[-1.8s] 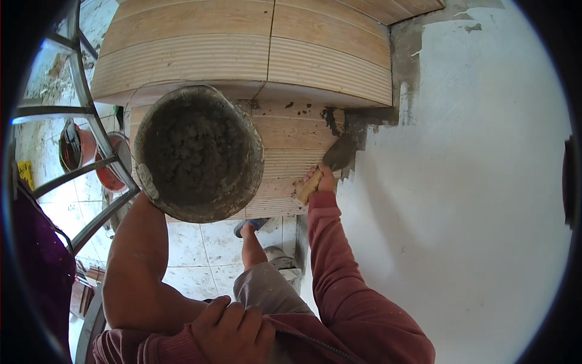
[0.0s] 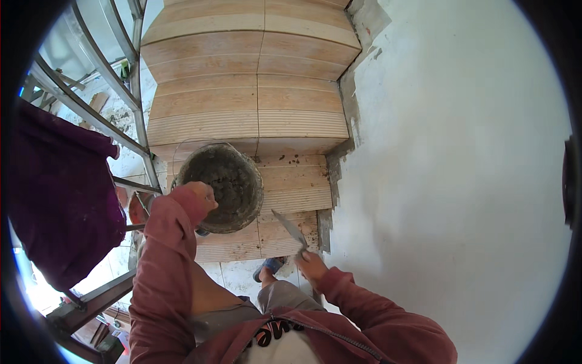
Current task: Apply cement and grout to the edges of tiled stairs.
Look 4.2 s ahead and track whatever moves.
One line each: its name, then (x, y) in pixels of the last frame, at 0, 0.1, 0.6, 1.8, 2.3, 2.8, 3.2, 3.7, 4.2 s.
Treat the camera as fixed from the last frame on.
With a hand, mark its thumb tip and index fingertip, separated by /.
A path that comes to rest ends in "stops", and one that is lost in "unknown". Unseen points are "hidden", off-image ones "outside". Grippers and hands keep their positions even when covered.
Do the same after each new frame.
bucket of cement with wire handle: (221, 187) (221, 187) (221, 187) (221, 183) (224, 172) (254, 90) stops
trowel with wooden handle: (294, 233) (308, 252) (329, 274) (369, 220) (372, 186) (370, 183) (390, 156) (353, 128) (353, 131)
left hand: (219, 208)/(214, 207) (210, 199)/(209, 193) (169, 180)/(157, 159) (235, 205)/(236, 215) (232, 142)/(217, 159) (262, 61)/(247, 82) (231, 25)/(227, 30) (215, 27)/(205, 15) (212, 27)/(202, 14)
right hand: (294, 258)/(299, 260) (307, 275)/(315, 278) (331, 298)/(330, 295) (360, 258)/(367, 265) (364, 215)/(366, 224) (362, 212)/(364, 220) (374, 183)/(373, 186) (340, 127)/(344, 132) (335, 131)/(338, 138)

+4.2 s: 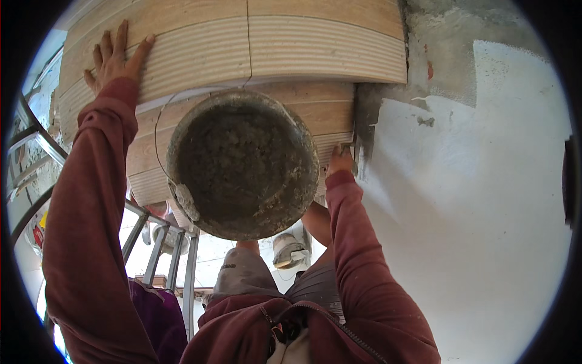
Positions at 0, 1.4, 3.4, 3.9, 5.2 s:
trowel with wooden handle: (351, 144) (351, 146) (359, 168) (241, 189) (240, 157)
right hand: (331, 144)/(334, 146) (346, 151)/(341, 155) (334, 190)/(329, 192) (272, 188)/(270, 181) (247, 188)/(258, 187)

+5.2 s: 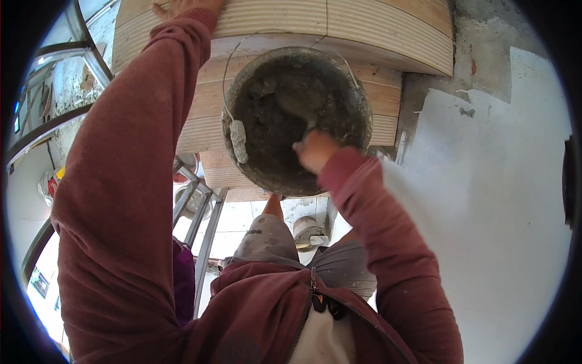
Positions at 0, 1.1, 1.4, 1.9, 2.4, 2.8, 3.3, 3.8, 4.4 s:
trowel with wooden handle: (303, 114) (308, 154) (302, 165) (342, 176) (396, 119) (397, 113) (398, 121) (396, 116) (347, 140)
right hand: (305, 145)/(313, 147) (343, 157)/(334, 143) (342, 169)/(330, 155) (365, 195)/(365, 181) (386, 137)/(390, 134) (385, 119)/(383, 126) (389, 122)/(387, 130) (385, 117)/(385, 123) (376, 166)/(378, 149)

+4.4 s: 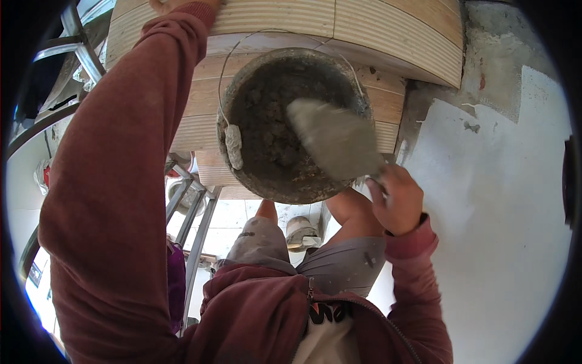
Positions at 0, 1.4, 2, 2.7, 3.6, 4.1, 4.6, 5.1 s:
trowel with wooden handle: (347, 148) (408, 128) (402, 119) (404, 127) (398, 127) (399, 122) (399, 117) (398, 130)
right hand: (376, 178)/(378, 160) (399, 134)/(395, 136) (390, 118)/(387, 123) (394, 131)/(392, 138) (382, 131)/(382, 137) (385, 124)/(384, 129) (389, 115)/(387, 120) (385, 128)/(382, 133)

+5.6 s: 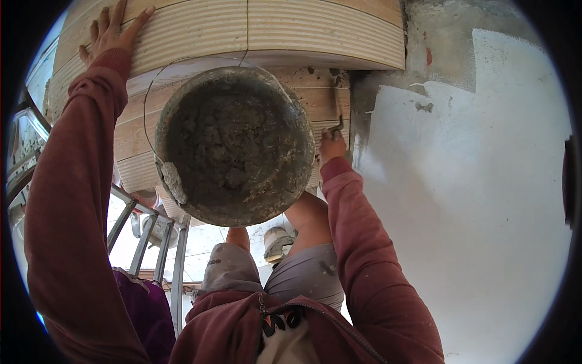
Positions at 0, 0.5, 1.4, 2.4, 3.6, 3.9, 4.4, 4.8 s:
trowel with wooden handle: (340, 120) (344, 117) (359, 122) (247, 188) (368, 113) (355, 123) (349, 110) (353, 106)
right hand: (327, 129)/(329, 135) (327, 120)/(326, 125) (350, 131)/(343, 134) (283, 192)/(273, 179) (360, 119)/(353, 120) (341, 130)/(339, 134) (332, 113)/(332, 118) (338, 112)/(338, 117)

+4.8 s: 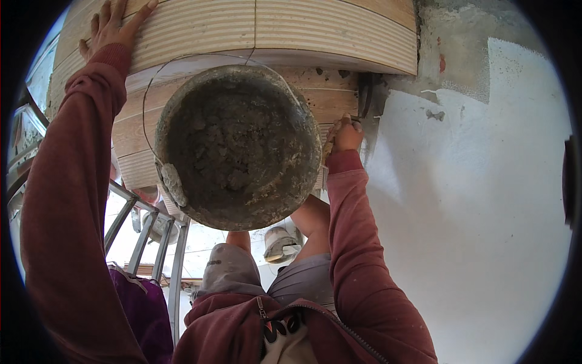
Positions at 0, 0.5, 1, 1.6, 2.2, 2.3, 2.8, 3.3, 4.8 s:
trowel with wooden handle: (362, 109) (370, 117) (369, 113) (360, 123) (362, 136) (355, 133) (362, 129) (368, 122) (361, 116)
left hand: (145, 11)/outside (147, 11)/outside (148, 11)/outside (149, 10)/outside (158, 3)/outside (157, 5)/outside unknown
right hand: (346, 115)/(346, 120) (362, 124)/(356, 128) (357, 123)/(353, 128) (344, 128)/(345, 133) (347, 142)/(345, 150) (344, 137)/(343, 145) (352, 133)/(348, 140) (356, 133)/(351, 141) (354, 118)/(349, 128)

